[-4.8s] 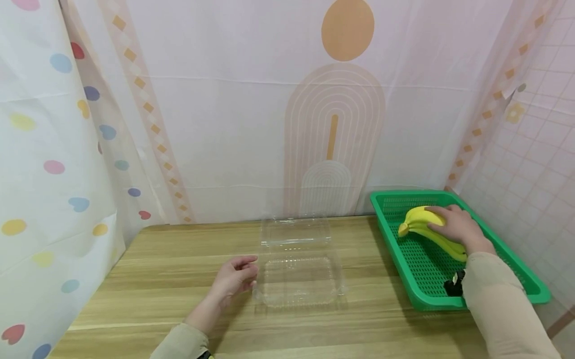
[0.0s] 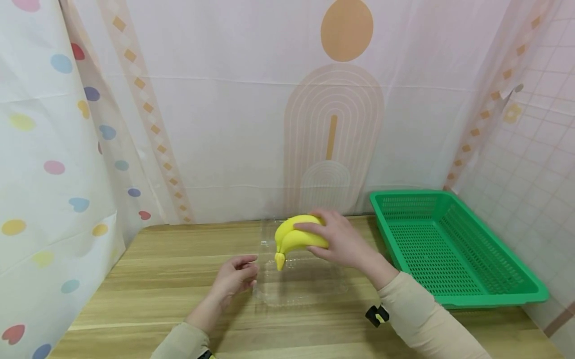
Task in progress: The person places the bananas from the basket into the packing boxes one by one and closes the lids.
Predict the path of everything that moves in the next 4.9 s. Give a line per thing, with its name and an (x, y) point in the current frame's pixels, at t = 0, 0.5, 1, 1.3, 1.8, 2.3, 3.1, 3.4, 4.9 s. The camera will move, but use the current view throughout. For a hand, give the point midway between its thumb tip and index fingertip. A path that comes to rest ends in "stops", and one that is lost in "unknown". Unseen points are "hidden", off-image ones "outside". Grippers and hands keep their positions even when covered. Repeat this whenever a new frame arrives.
bunch of yellow bananas: (302, 233) (295, 250) (292, 258) (292, 261) (291, 263) (292, 264) (293, 264) stops
left hand: (244, 262) (244, 263) (245, 263) (245, 262) (245, 262) (245, 263) (244, 262) (243, 259) (238, 233)
right hand: (288, 237) (280, 253) (275, 259) (273, 262) (272, 265) (273, 266) (277, 263) (283, 253) (324, 220)

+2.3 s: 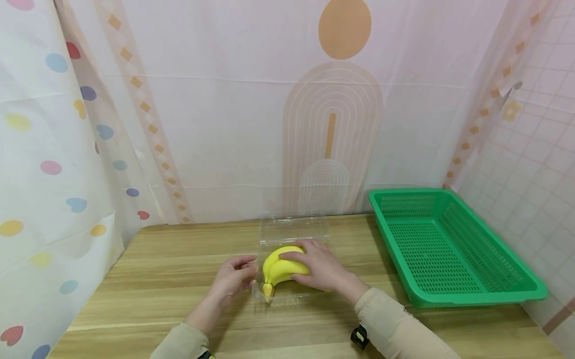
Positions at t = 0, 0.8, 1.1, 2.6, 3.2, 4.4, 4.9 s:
clear plastic clamshell box: (296, 260) (296, 260) (296, 260) (296, 260) (296, 260) (296, 252) (296, 247)
left hand: (244, 262) (243, 262) (242, 259) (237, 233) (238, 227) (244, 222) (244, 220)
right hand: (272, 265) (276, 263) (282, 253) (323, 219) (323, 220) (317, 218) (318, 213)

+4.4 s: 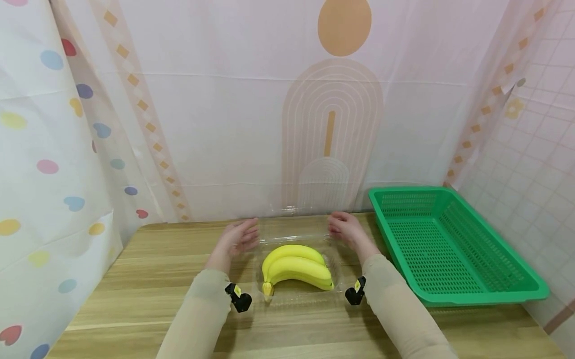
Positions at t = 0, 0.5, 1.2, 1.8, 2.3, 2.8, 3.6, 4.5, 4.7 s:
clear plastic clamshell box: (296, 251) (296, 246) (296, 246) (296, 247) (295, 251) (294, 256) (294, 262) stops
left hand: (243, 221) (243, 218) (243, 221) (242, 226) (240, 229) (238, 237) (238, 249) (235, 254) (235, 255)
right hand: (317, 217) (317, 212) (319, 213) (320, 219) (319, 224) (321, 230) (323, 240) stops

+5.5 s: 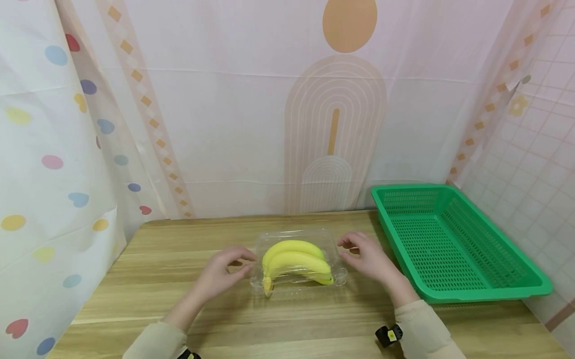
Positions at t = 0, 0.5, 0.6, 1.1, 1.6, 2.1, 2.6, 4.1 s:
left hand: (242, 263) (241, 263) (240, 263) (239, 266) (241, 273) (245, 278) stops
right hand: (326, 250) (328, 249) (329, 250) (329, 255) (327, 262) (326, 265) (325, 270) (325, 272)

